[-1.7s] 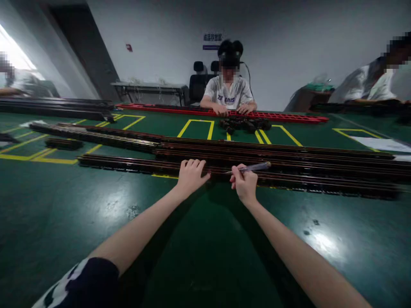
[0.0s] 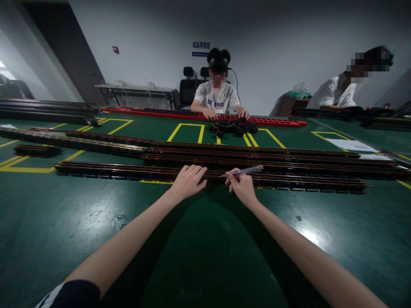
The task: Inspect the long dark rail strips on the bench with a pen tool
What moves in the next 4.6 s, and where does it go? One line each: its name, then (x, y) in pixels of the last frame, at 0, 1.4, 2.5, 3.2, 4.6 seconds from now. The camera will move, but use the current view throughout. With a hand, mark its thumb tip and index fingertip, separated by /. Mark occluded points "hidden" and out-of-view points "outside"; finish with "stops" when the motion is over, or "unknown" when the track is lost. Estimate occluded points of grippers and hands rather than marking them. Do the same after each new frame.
slim pen tool: (243, 172) (253, 171) (253, 172) (256, 171) (257, 172)
left hand: (206, 179)/(207, 169) (213, 176)/(210, 171) stops
right hand: (225, 171)/(228, 181) (234, 170)/(236, 182) (233, 172)/(236, 181) (238, 170)/(240, 182) (237, 169)/(240, 180)

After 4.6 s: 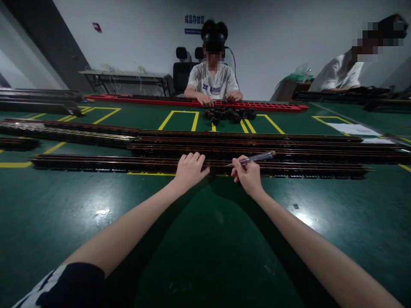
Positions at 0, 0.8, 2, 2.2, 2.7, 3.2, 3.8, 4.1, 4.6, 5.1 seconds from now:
bundle of long dark rail strips: (196, 166) (196, 166) (196, 166) (196, 166) (191, 166) (188, 165) (187, 165) (186, 166) (184, 165) (179, 165)
left hand: (207, 165)/(204, 161) (207, 166)/(204, 161) (207, 165)/(203, 160) (206, 164)/(205, 159) (200, 164)/(210, 157) stops

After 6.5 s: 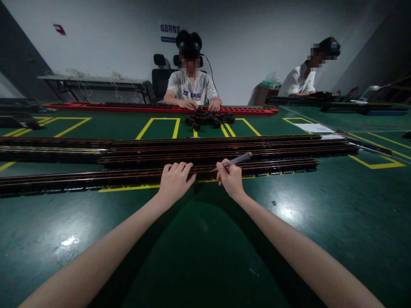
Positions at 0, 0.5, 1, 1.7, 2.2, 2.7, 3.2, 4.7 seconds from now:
bundle of long dark rail strips: (157, 175) (154, 176) (148, 177) (139, 177) (139, 177) (139, 177) (140, 177) (127, 177)
left hand: (195, 173)/(192, 165) (194, 173)/(192, 165) (189, 172)/(196, 164) (189, 172)/(193, 164) (195, 174)/(194, 164) (195, 173)/(194, 164) (196, 174)/(193, 164) (181, 172)/(191, 164)

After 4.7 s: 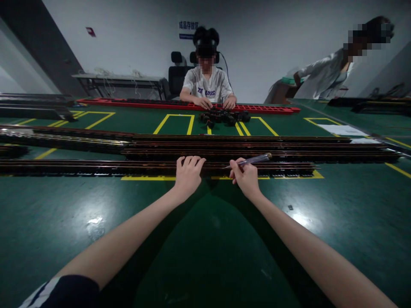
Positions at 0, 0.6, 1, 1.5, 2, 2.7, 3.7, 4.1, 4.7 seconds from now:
bundle of long dark rail strips: (146, 169) (146, 169) (146, 169) (146, 169) (143, 169) (135, 168) stops
left hand: (195, 168)/(205, 160) (207, 171)/(207, 160) (208, 170)/(207, 161) (207, 169)/(207, 161) (204, 168)/(208, 160) (198, 168)/(207, 161) (207, 169)/(207, 160) (206, 169)/(207, 160) (211, 170)/(206, 160)

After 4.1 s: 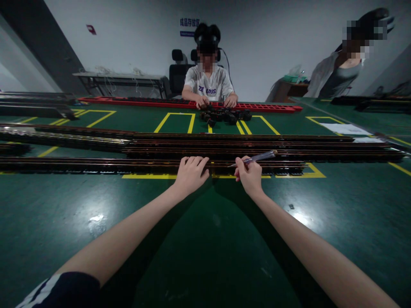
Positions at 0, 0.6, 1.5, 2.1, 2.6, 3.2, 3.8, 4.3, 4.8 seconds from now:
bundle of long dark rail strips: (136, 167) (135, 167) (131, 166) (125, 166) (119, 166) (118, 165) (115, 165) stops
left hand: (207, 168)/(208, 159) (212, 169)/(207, 159) (208, 167)/(208, 159) (204, 166)/(207, 159) (200, 167)/(206, 158) (200, 167)/(206, 158) (197, 166)/(205, 158) (202, 166)/(207, 158) (211, 168)/(206, 159)

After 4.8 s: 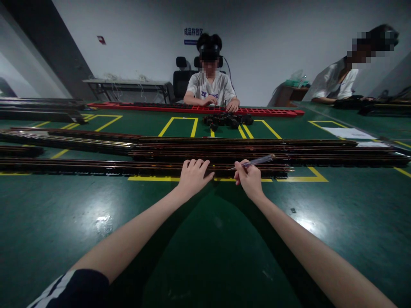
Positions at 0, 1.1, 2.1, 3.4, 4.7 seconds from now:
bundle of long dark rail strips: (120, 168) (124, 170) (113, 171) (110, 170) (107, 171)
left hand: (213, 172)/(208, 162) (214, 173)/(211, 163) (205, 170)/(209, 163) (204, 170)/(211, 163) (212, 170)/(210, 163)

